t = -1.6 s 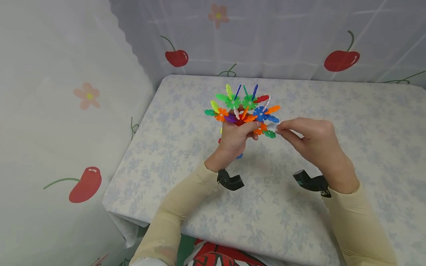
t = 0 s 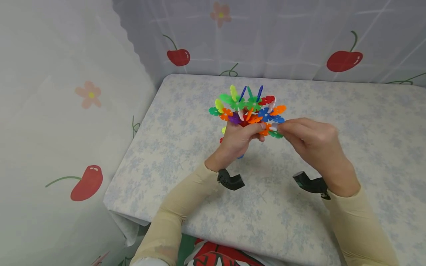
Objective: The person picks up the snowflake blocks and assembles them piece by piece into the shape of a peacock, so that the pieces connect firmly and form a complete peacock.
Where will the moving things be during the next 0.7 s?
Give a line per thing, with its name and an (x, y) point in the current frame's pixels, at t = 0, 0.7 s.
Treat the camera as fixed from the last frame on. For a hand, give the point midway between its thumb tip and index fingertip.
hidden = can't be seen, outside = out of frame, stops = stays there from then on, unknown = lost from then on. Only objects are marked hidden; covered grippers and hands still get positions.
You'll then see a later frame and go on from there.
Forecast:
left hand: (262, 118) (256, 112)

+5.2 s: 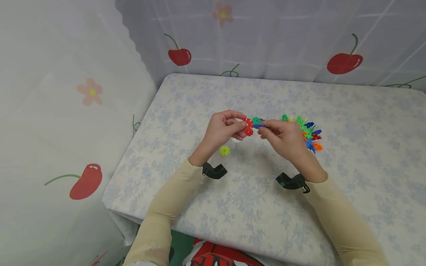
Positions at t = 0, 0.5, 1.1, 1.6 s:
red snowflake block: (248, 126) (247, 133) (250, 138) (267, 122)
blue snowflake block: (259, 126) (255, 134) (253, 146) (269, 132)
left hand: (248, 122) (248, 129) (254, 134) (233, 147)
right hand: (261, 128) (256, 136) (255, 139) (271, 127)

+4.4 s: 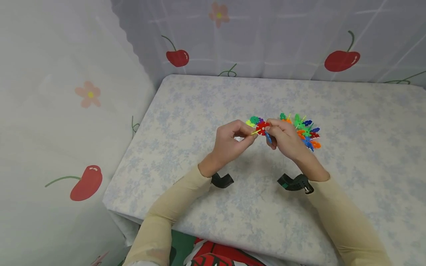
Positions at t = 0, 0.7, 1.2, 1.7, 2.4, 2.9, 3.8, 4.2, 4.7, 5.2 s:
red snowflake block: (263, 128) (264, 126) (254, 140) (255, 146) (253, 139) (254, 127) (232, 122) (234, 123) (238, 126) (242, 129)
blue snowflake block: (268, 137) (266, 135) (264, 144) (266, 147) (264, 144) (261, 134) (227, 128) (228, 130) (235, 134) (241, 138)
yellow snowflake block: (256, 132) (255, 130) (251, 149) (255, 155) (252, 149) (250, 129) (239, 127) (240, 129) (244, 132) (248, 136)
white snowflake block: hidden (235, 139) (250, 128) (251, 136) (255, 131) (255, 119) (233, 113) (235, 115) (240, 118) (245, 120)
red snowflake block: hidden (246, 131) (246, 131) (246, 131) (246, 131) (246, 131) (246, 131) (251, 137) (258, 145) (257, 125)
left hand: (257, 135) (236, 140) (248, 128) (250, 133) (253, 127) (252, 122) (236, 112) (237, 114) (240, 117) (246, 121)
right hand: (272, 133) (270, 130) (258, 138) (258, 142) (256, 137) (257, 127) (246, 141) (244, 142) (258, 148) (262, 126)

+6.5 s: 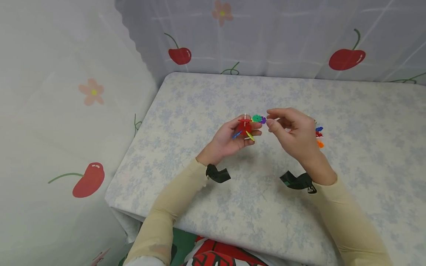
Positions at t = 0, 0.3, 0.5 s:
red snowflake block: (244, 129) (247, 139) (249, 146)
blue snowflake block: (237, 135) (242, 142) (244, 152)
white snowflake block: (245, 119) (252, 135) (255, 144)
red snowflake block: (245, 123) (255, 138) (257, 149)
left hand: (249, 118) (254, 129) (257, 140)
right hand: (271, 117) (266, 121) (265, 125)

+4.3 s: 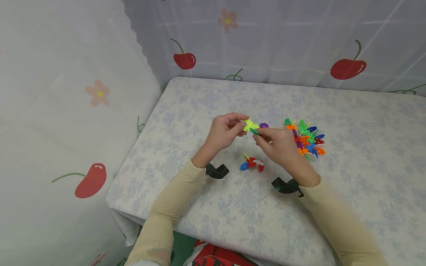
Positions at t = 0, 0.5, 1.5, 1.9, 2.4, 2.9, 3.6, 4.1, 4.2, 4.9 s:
yellow snowflake block: (249, 125) (249, 127) (262, 124) (262, 124) (263, 123) (262, 128) stops
green snowflake block: (255, 132) (254, 133) (264, 134) (264, 133) (264, 133) (264, 138) (263, 139) (267, 139) (267, 139) (267, 136)
blue snowflake block: (240, 130) (240, 130) (240, 130) (236, 137) (235, 136) (250, 125) (253, 130) (255, 132) (255, 131) (258, 128)
left hand: (248, 122) (250, 123) (247, 126) (240, 137) (242, 138) (255, 127) (258, 132) (260, 134) (261, 131) (259, 129)
right hand: (256, 135) (254, 136) (264, 127) stops

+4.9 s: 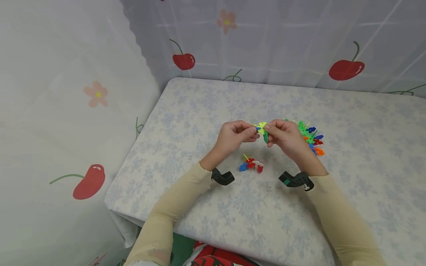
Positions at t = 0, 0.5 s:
yellow snowflake block: (262, 128) (244, 117)
green snowflake block: (266, 137) (246, 126)
blue snowflake block: (257, 129) (237, 121)
left hand: (257, 130) (240, 116)
right hand: (266, 130) (269, 121)

